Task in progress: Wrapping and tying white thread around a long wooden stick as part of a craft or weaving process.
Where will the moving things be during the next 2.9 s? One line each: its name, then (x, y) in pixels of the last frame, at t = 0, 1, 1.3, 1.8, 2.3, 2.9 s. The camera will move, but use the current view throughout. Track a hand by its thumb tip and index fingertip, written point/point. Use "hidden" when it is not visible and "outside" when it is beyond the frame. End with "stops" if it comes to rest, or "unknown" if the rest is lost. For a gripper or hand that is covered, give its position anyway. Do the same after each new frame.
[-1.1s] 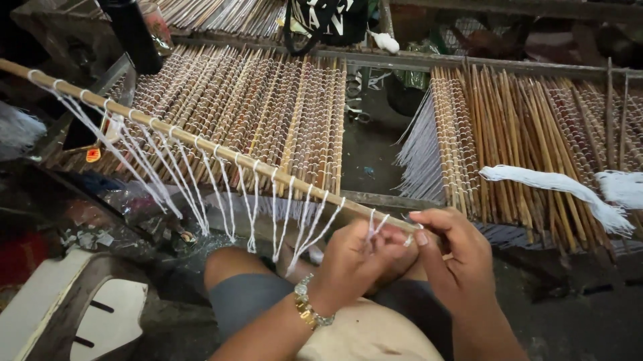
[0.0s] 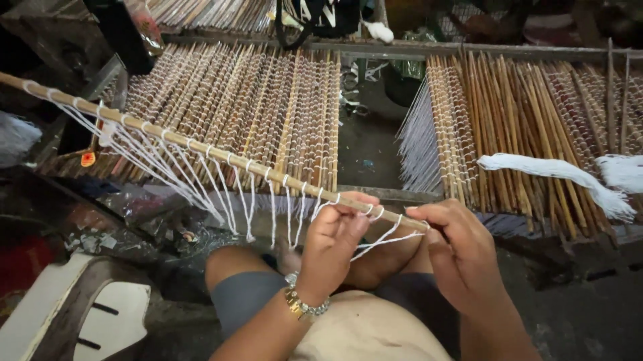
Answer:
long wooden stick with hanging white threads: (215, 152) outside outside (452, 50) (362, 115) (343, 125)
left hand: (366, 219)/(364, 216) (331, 266)/(332, 275) (326, 256)/(329, 264) (330, 256)/(330, 260) (329, 255)/(329, 262) (320, 258)/(324, 261)
right hand: (431, 229)/(411, 213) (581, 72)/(597, 66) (599, 45)/(604, 24) (503, 149)/(499, 134) (387, 181)/(385, 165) (409, 165)/(402, 149)

